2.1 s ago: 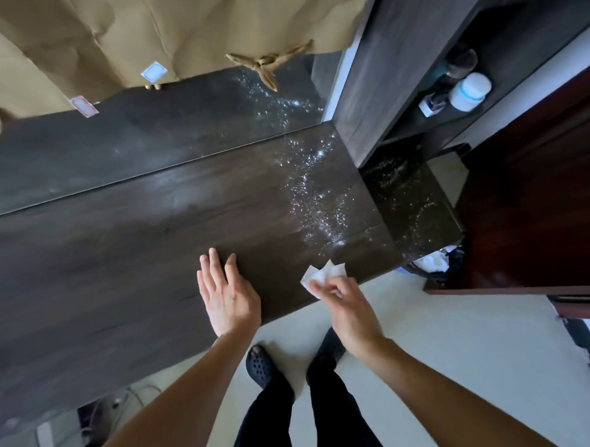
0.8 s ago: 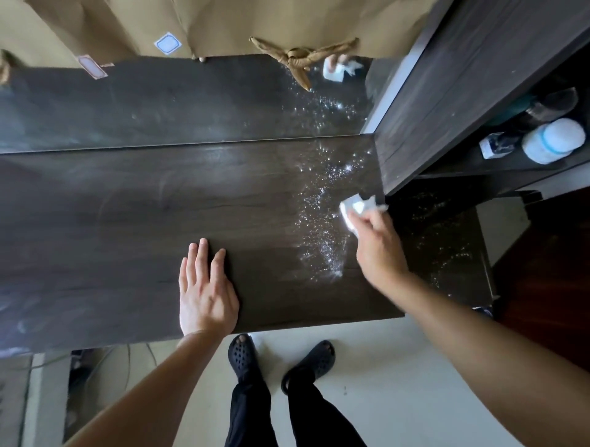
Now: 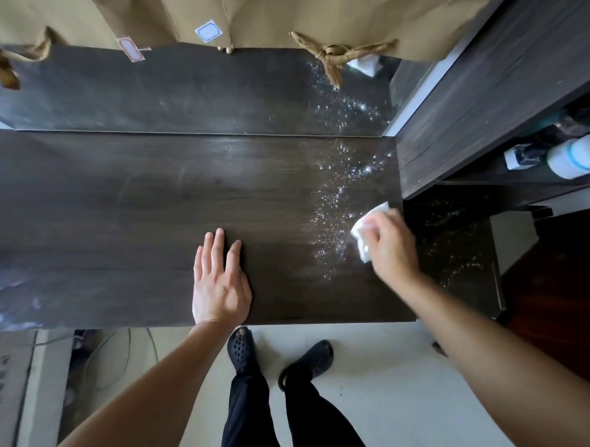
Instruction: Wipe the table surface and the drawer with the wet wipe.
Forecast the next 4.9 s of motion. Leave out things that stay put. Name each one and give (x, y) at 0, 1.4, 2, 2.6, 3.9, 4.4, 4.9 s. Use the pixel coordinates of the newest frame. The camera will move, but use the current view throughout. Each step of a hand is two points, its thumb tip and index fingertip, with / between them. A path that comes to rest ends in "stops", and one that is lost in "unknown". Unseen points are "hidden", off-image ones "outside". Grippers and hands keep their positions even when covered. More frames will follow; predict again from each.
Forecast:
white wet wipe: (368, 230) (342, 205) (312, 275) (311, 207) (366, 178) (358, 145) (317, 160)
left hand: (234, 269)/(232, 245) (235, 271)/(233, 245) (235, 270)/(233, 245) (235, 267)/(233, 245) (245, 245)/(246, 223) stops
right hand: (365, 228)/(366, 231) (330, 216)/(340, 214) (303, 292)/(312, 296) (310, 219)/(315, 220) (375, 197)/(360, 182) (360, 155)/(361, 150) (324, 171)/(328, 163)

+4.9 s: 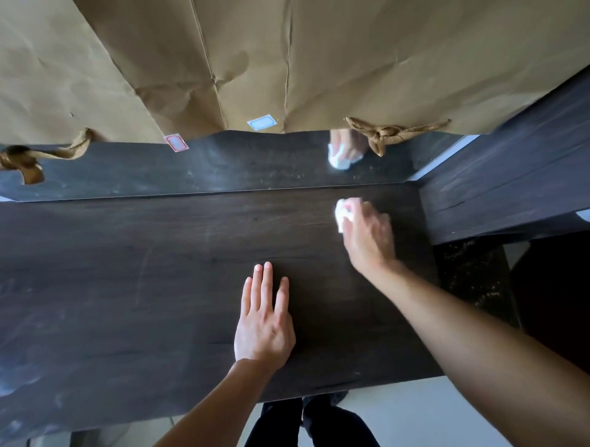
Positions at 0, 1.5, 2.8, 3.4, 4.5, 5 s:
white wet wipe: (345, 212) (494, 317) (481, 281) (467, 325) (467, 251) (473, 243)
left hand: (280, 311)/(279, 281) (447, 322)/(426, 294) (444, 322)/(427, 294) (444, 320)/(425, 293) stops
right hand: (353, 223)/(356, 215) (493, 321)/(495, 326) (488, 289)/(490, 284) (471, 332)/(476, 331) (474, 254)/(473, 250) (477, 249)/(480, 243)

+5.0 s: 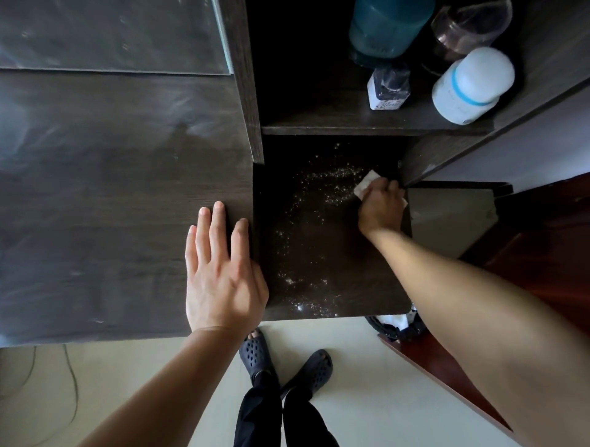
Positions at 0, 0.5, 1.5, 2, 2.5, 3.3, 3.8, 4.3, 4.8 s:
white wet wipe: (370, 186) (372, 152) (348, 146) (312, 161) (288, 200) (329, 176) (311, 214) (279, 222) (292, 247)
right hand: (372, 193)/(380, 186) (362, 181)/(366, 153) (329, 176)/(336, 151) (307, 186)/(303, 165) (296, 223)/(283, 207) (329, 169)/(334, 168) (307, 222)/(312, 220) (269, 232)/(269, 223) (286, 261)/(291, 253)

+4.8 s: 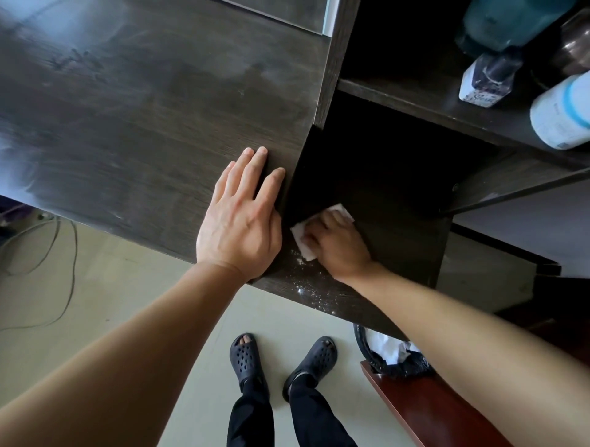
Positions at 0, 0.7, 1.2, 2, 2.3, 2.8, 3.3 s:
white wet wipe: (316, 230) (393, 284) (356, 298) (340, 260) (301, 266) (301, 274) (314, 287)
left hand: (270, 205)/(272, 170) (203, 203)/(206, 168) stops
right hand: (306, 241)/(313, 236) (391, 280)/(394, 287) (347, 297)/(351, 302) (331, 265)/(338, 262) (290, 286)/(291, 276) (288, 287)/(285, 280) (304, 294)/(302, 294)

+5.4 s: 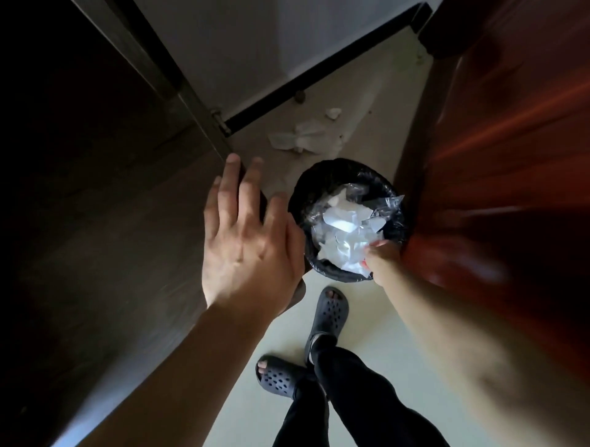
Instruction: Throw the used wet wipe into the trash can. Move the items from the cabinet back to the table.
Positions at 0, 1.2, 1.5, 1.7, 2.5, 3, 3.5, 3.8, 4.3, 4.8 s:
right hand: (367, 250)/(368, 244) (356, 424)/outside unknown

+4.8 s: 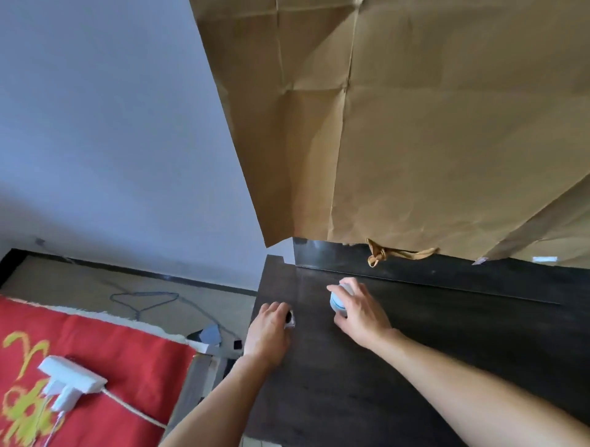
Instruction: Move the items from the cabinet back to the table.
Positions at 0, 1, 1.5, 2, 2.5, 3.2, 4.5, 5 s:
white jar with blue ring: (341, 298) (321, 288) stops
small square bottle with black cap: (289, 319) (295, 284) stops
left hand: (285, 324)/(288, 315) (363, 339)/(367, 334) outside outside outside outside outside outside
right hand: (337, 313)/(330, 287) (421, 349)/(424, 330) outside outside outside outside outside outside

